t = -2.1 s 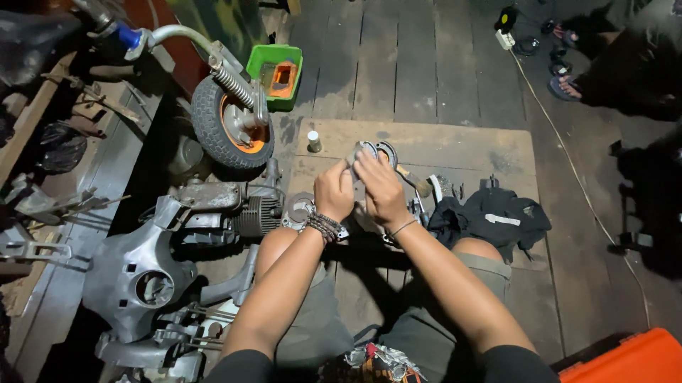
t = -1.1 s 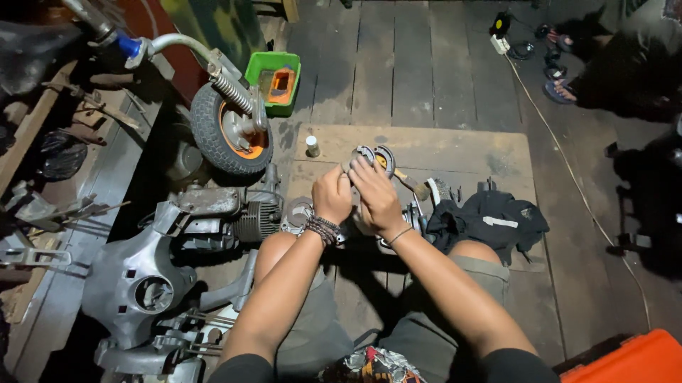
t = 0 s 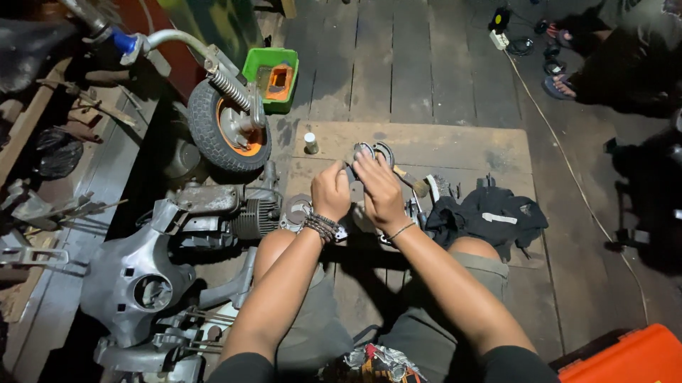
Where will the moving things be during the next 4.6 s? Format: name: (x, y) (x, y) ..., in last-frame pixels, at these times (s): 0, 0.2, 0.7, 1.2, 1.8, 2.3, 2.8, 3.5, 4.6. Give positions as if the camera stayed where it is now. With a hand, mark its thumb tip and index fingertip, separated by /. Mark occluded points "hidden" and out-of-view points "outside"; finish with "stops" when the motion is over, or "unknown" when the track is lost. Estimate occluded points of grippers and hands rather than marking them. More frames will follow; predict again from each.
left hand: (342, 172)/(348, 172) (343, 174)/(350, 175) (344, 173)/(349, 168) (343, 173)/(347, 168) (339, 169)/(340, 160) (343, 173)/(347, 166) (341, 174)/(344, 180) (339, 171)/(346, 168) (339, 170)/(341, 160)
right hand: (366, 177)/(353, 161) (371, 169)/(361, 152) (368, 177)/(355, 160) (368, 176)/(355, 159) (368, 179)/(353, 164) (380, 171)/(366, 152) (357, 185)/(344, 168) (361, 182)/(348, 166) (367, 180)/(352, 165)

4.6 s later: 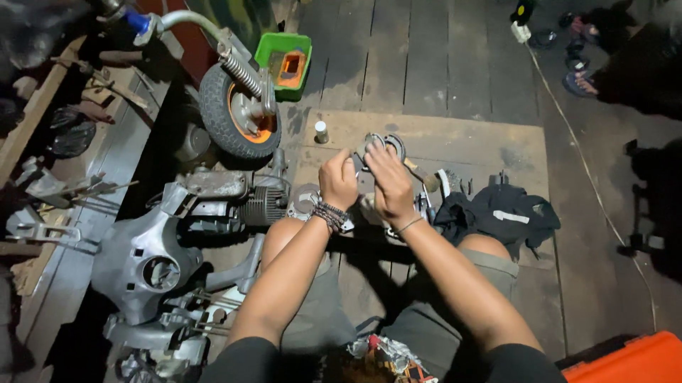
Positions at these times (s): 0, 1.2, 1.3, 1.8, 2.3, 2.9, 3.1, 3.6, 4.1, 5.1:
curved metal brake shoe: (359, 161) (357, 175) (369, 165) (377, 169) (362, 155) (378, 156) (364, 153) (367, 143) (386, 147) (379, 165)
small piece of dark sandpaper: (371, 145) (370, 157) (393, 146) (391, 146) (370, 144) (387, 130) (372, 138) (414, 137) (409, 132) (437, 120)
left hand: (349, 160)/(351, 150) (346, 176)/(348, 178) (350, 173)/(354, 165) (367, 171)/(370, 162) (358, 156)/(364, 157) (366, 158)/(369, 162) (356, 157)/(361, 162) (346, 151)/(355, 154) (383, 169)/(381, 149) (379, 186)/(375, 166)
right hand: (377, 171)/(362, 155) (377, 187)/(361, 168) (400, 173)/(385, 151) (395, 173)/(384, 152) (374, 173)/(360, 155) (395, 157)/(385, 136) (377, 169)/(364, 149) (421, 157)/(418, 133) (418, 161)/(408, 136) (440, 150)/(431, 123)

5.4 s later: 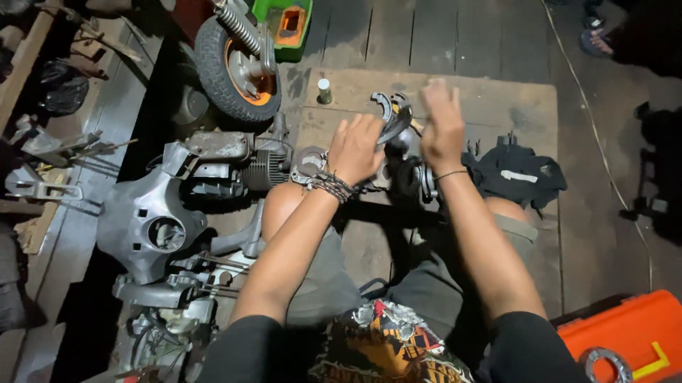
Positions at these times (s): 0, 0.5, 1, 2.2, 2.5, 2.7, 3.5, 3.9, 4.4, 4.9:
curved metal brake shoe: (394, 127) (392, 131) (349, 127) (389, 107) (385, 111) stops
small piece of dark sandpaper: (430, 87) (435, 101) (473, 125) (476, 109) (465, 109) (463, 105) (462, 107) (466, 106) (475, 113) (424, 130)
left hand: (380, 152)/(381, 128) (378, 144)/(377, 140) (343, 146)/(341, 139) (380, 114)/(373, 115) (375, 118)/(370, 118) (376, 121)/(371, 120) (376, 125)/(372, 125) (409, 148)/(410, 137) (406, 177)/(398, 166) (408, 178)/(397, 166)
right hand: (434, 111)/(425, 87) (437, 125)/(427, 98) (477, 140)/(470, 118) (481, 122)/(471, 114) (469, 119)/(459, 109) (466, 118)/(455, 105) (467, 116)/(455, 105) (469, 116)/(459, 103) (480, 124)/(469, 109) (440, 144)/(428, 127)

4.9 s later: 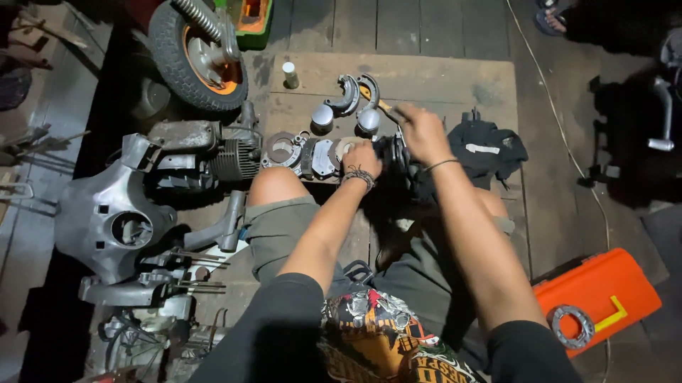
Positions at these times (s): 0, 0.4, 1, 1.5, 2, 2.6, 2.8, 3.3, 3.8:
curved metal brake shoe: (378, 151) (356, 134) (319, 105) (335, 114) (354, 112) (354, 109) (352, 106) (357, 113) (358, 114)
small piece of dark sandpaper: (391, 110) (329, 97) (395, 88) (384, 95) (391, 88) (372, 96) stops
left hand: (380, 161)/(369, 149) (368, 158)/(365, 157) (328, 117)/(316, 106) (338, 122)/(330, 111) (348, 125)/(346, 108) (361, 126)/(353, 111) (358, 121)/(353, 106) (362, 128)/(358, 112) (358, 132)/(358, 113)
right hand: (408, 123)/(395, 106) (353, 121)/(329, 85) (403, 105)/(389, 78) (394, 115)/(381, 87) (401, 117)/(392, 86) (380, 122)/(366, 98) (381, 126)/(367, 100) stops

